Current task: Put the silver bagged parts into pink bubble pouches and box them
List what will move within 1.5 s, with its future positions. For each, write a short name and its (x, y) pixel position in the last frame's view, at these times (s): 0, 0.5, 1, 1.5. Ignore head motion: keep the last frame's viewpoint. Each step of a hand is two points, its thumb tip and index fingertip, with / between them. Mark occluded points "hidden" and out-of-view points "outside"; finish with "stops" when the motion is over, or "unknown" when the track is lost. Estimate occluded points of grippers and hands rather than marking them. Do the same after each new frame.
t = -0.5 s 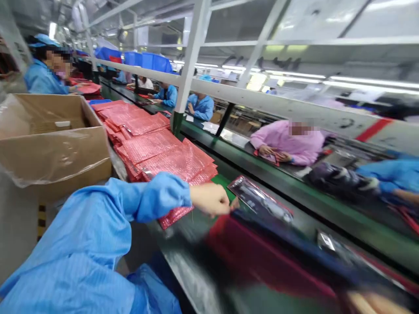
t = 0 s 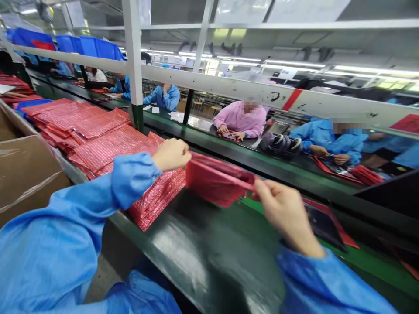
pink bubble pouch with part inside: (217, 181) (187, 208) stops
silver bagged part: (224, 173) (224, 173) (213, 168) (222, 216)
pink bubble pouch: (227, 167) (227, 167) (212, 161) (236, 208)
left hand: (185, 155)/(181, 162) (212, 215)/(209, 224) (219, 219)/(216, 227) (207, 192)/(213, 201)
right hand: (250, 182)/(251, 200) (214, 230)/(215, 234) (230, 175)/(231, 182) (240, 266)/(238, 296)

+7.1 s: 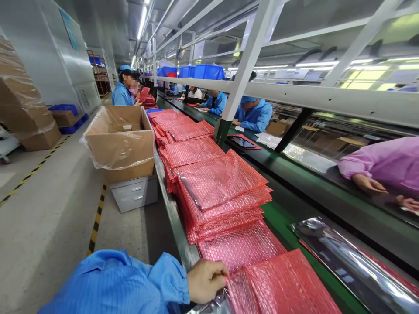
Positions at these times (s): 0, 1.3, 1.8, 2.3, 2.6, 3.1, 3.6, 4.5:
pink bubble pouch: (282, 286) hidden hidden (245, 247) (250, 260) (259, 256) stops
silver bagged part: (357, 269) (357, 269) (357, 269) (357, 269) (357, 269) (357, 269) outside outside
pink bubble pouch: hidden hidden hidden (356, 256) (356, 256) (356, 256) (374, 298) outside

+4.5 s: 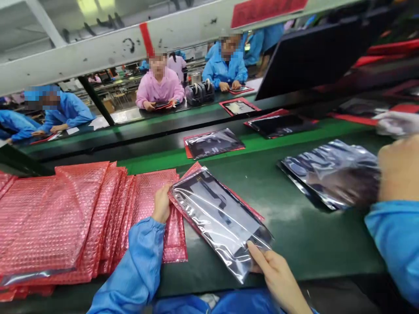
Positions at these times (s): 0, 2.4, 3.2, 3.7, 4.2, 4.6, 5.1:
silver bagged part: (221, 220) (252, 287) (256, 278) (255, 259) (254, 243) (237, 248) (213, 276)
pink bubble pouch: (219, 194) (202, 191) (203, 188) (212, 184) (210, 176) (216, 182) (207, 218)
left hand: (172, 182)/(175, 188) (226, 232)/(226, 225) (214, 218)/(219, 215) (205, 219)/(202, 221) (212, 211)/(208, 201) (211, 212)/(208, 202) (176, 247)/(177, 246)
right hand: (247, 245)/(252, 267) outside (313, 312)/(300, 311) unknown

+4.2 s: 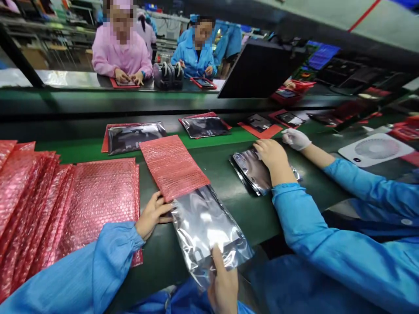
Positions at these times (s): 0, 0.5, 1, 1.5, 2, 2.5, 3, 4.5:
silver bagged part: (208, 231) (192, 240) (168, 269) (176, 297) outside outside (175, 162) hidden
pink bubble pouch: (173, 167) (178, 173) (166, 209) (168, 226) (165, 214) (174, 263) (164, 205) (108, 206)
silver bagged part: (136, 137) (136, 137) (136, 137) (136, 137) (136, 137) (136, 137) (136, 137) (104, 142)
pink bubble pouch: (108, 138) (108, 138) (108, 138) (108, 138) (108, 138) (108, 138) (108, 138) (84, 142)
left hand: (172, 204)/(169, 193) (172, 206)/(169, 194) (128, 247)/(130, 244) (127, 277)/(131, 293) (126, 274)/(122, 295) outside (116, 192)/(89, 217) (119, 181)/(125, 186)
right hand: (213, 249)/(214, 235) (221, 228)/(217, 205) (198, 243)/(193, 243) (205, 266)/(202, 262) (198, 260)/(197, 266) (233, 224)/(231, 236) (230, 178)/(251, 191) (107, 136)/(110, 140)

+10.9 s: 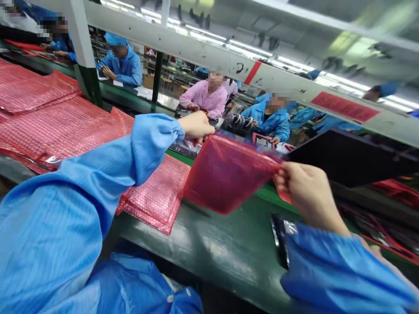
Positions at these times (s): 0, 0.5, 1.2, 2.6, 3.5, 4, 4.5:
pink bubble pouch: (226, 174) (164, 184) (169, 182) stops
silver bagged part: (184, 146) (184, 146) (177, 146) hidden hidden hidden (231, 301)
pink bubble pouch: (198, 143) (198, 143) (186, 139) (204, 187) (216, 193) (221, 204) (218, 199)
left hand: (208, 135)/(205, 144) (155, 170)/(154, 178) (184, 170)/(184, 175) (210, 163)/(206, 163) (220, 216)/(214, 215) (207, 220)/(215, 218) (198, 217)/(192, 219)
right hand: (282, 169)/(286, 179) (178, 207)/(179, 213) (189, 146)/(192, 149) unknown

